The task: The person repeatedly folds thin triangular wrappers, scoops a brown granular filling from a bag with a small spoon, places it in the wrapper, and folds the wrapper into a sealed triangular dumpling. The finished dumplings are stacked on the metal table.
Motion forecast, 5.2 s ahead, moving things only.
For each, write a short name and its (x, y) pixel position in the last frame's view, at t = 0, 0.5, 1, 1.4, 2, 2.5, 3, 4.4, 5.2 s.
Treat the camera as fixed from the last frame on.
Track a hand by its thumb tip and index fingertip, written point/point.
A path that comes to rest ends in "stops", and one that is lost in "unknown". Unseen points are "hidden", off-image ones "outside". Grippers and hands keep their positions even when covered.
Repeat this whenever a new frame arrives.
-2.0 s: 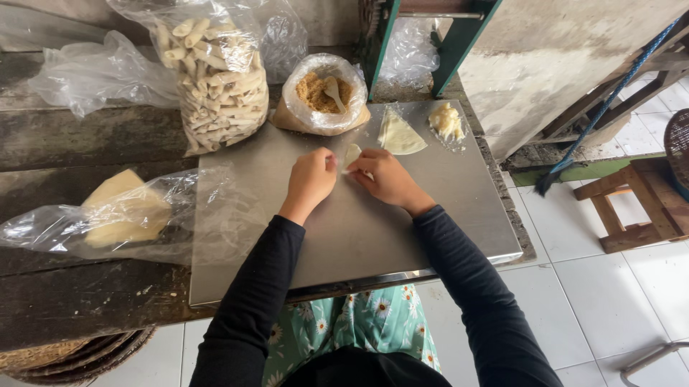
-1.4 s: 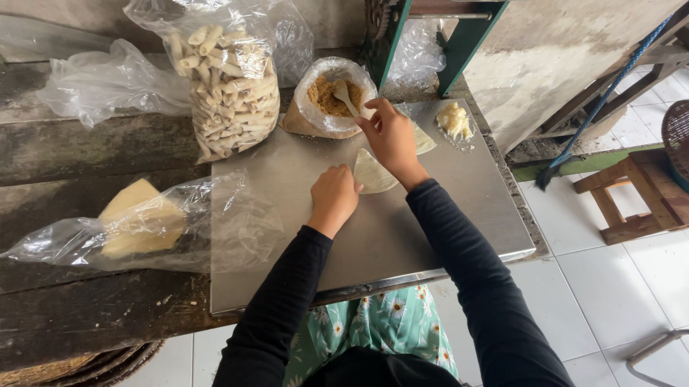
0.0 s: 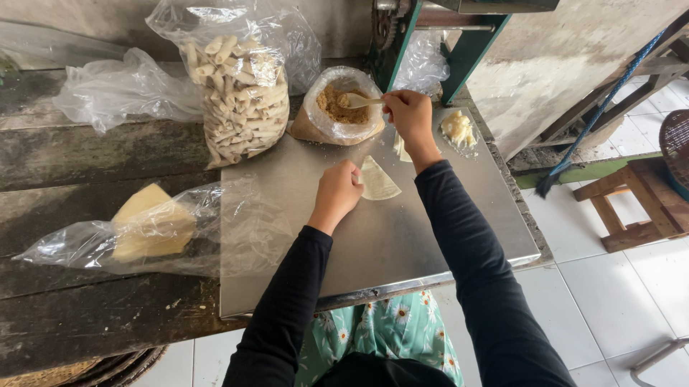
small white plastic spoon: (360, 101) (389, 167) (383, 184) (382, 189) (381, 112) (349, 105) stops
right hand: (387, 96)/(382, 99) (421, 164)/(414, 165) (408, 194)/(404, 186) (417, 214)/(404, 198) (408, 130)/(406, 122) (395, 169)/(401, 165) (391, 186)/(398, 183) (373, 182)/(371, 179) (374, 181)/(377, 178)

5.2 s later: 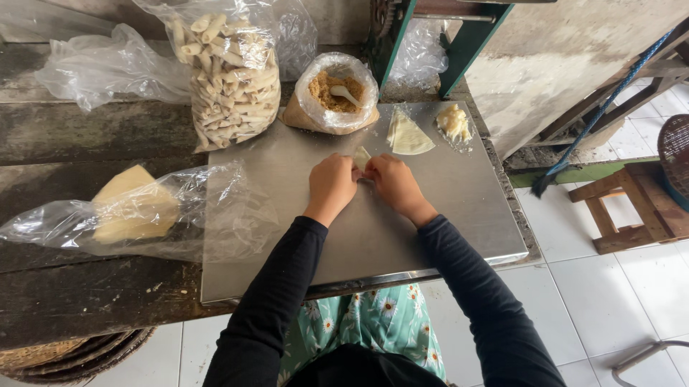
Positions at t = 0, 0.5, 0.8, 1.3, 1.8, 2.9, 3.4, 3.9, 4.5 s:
thin triangular pastry wrapper: (362, 163) (361, 169) (359, 164) (360, 161) (359, 161) (369, 147) outside hidden hidden
left hand: (361, 173)/(353, 172) (361, 176)/(354, 174) (357, 166)/(352, 166) (355, 160)/(352, 160) (357, 160)/(353, 163) (362, 155)/(363, 149) (282, 20)/(276, 34) (351, 87)/(350, 95) (401, 138)/(397, 134)
right hand: (366, 174)/(369, 172) (366, 180)/(369, 173) (364, 166)/(372, 162) (367, 161)/(370, 156) (367, 163)/(366, 158) (400, 147)/(383, 129) (402, 150)/(400, 143) (402, 156)/(405, 149) (404, 138)/(409, 134)

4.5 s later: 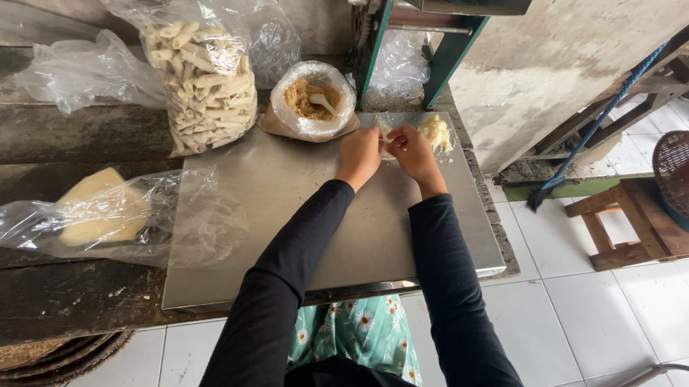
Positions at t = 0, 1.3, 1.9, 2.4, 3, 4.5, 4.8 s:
small white plastic spoon: (322, 102) (322, 102) (322, 102) (322, 102) (319, 99) (342, 179) (338, 187)
thin triangular pastry wrapper: hidden hidden (365, 168) (325, 190) stops
thin triangular pastry wrapper: hidden (407, 128) (419, 125) (371, 184) (370, 174) stops
left hand: (382, 144)/(379, 140) (385, 138)/(379, 128) (369, 150)/(365, 155) (318, 182)/(314, 156) (318, 188)/(308, 168) (303, 195)/(306, 172) (303, 196)/(305, 173)
right hand: (385, 144)/(391, 140) (423, 110)/(420, 111) (441, 106)/(437, 109) (367, 175)/(362, 173) (331, 116)/(325, 101) (372, 166)/(363, 166) (363, 186)/(356, 184)

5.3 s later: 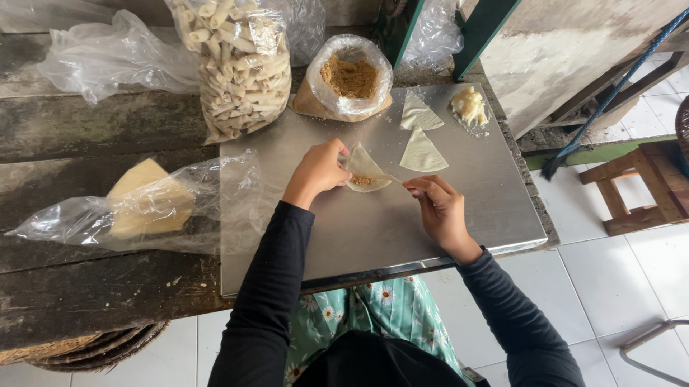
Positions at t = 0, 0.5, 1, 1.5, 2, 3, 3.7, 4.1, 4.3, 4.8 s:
small white plastic spoon: (383, 177) (349, 82) stops
left hand: (346, 176)/(343, 156) (349, 174)/(349, 156) (356, 176)/(349, 157) (358, 175)/(349, 159) (350, 173)/(354, 169) (351, 174)/(352, 174) (353, 177)/(350, 177) (357, 173)/(351, 173) stops
right hand: (417, 186)/(409, 182) (380, 109)/(384, 81) (386, 182)/(391, 176) (378, 176)/(380, 167) (368, 186)/(362, 176) (365, 181)/(364, 178) (364, 177)/(368, 173) stops

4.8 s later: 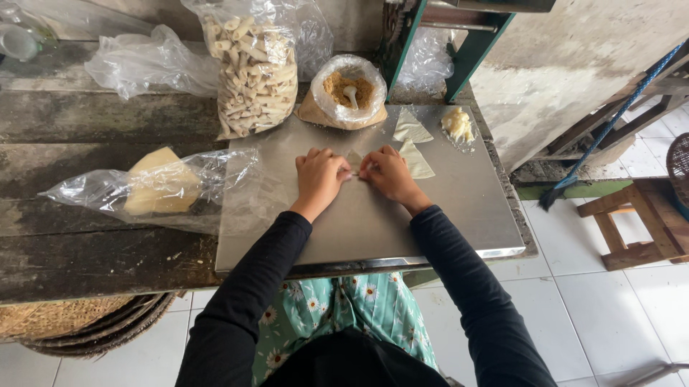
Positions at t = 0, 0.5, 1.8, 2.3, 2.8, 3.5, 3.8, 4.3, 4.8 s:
small white plastic spoon: (351, 96) (351, 96) (351, 96) (351, 96) (351, 96) (351, 96) (351, 81) (355, 78) (345, 99)
thin triangular pastry wrapper: (354, 168) (357, 175) (356, 146) hidden hidden hidden hidden hidden hidden
thin triangular pastry wrapper: (416, 161) (416, 161) (399, 162) (410, 154) (414, 161) (388, 168) stops
left hand: (350, 170)/(346, 168) (352, 177)/(349, 176) (354, 144)/(347, 142) outside (403, 160)/(396, 154) (373, 165)/(369, 157) stops
right hand: (362, 173)/(364, 169) (363, 178)/(367, 174) (397, 143)/(401, 142) (424, 161)/(424, 157) (430, 159)/(437, 156) (373, 100)/(366, 80) (351, 86)/(347, 80) (362, 64)/(354, 57) (350, 89)/(343, 83)

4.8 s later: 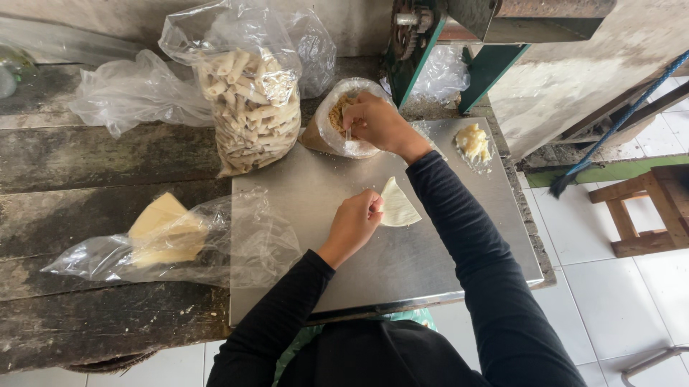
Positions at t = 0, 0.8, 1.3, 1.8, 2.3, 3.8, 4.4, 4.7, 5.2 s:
small white plastic spoon: (349, 129) (358, 104) (369, 114) (376, 114) (402, 199) (363, 118) (356, 122) stops
right hand: (355, 132)/(348, 127) (365, 96)/(363, 87) (379, 103)/(376, 102) (411, 105)/(398, 107) (438, 189)/(426, 190) (388, 144)/(384, 126) (414, 218)/(421, 211) (415, 215)/(418, 213) (401, 219)/(399, 207)

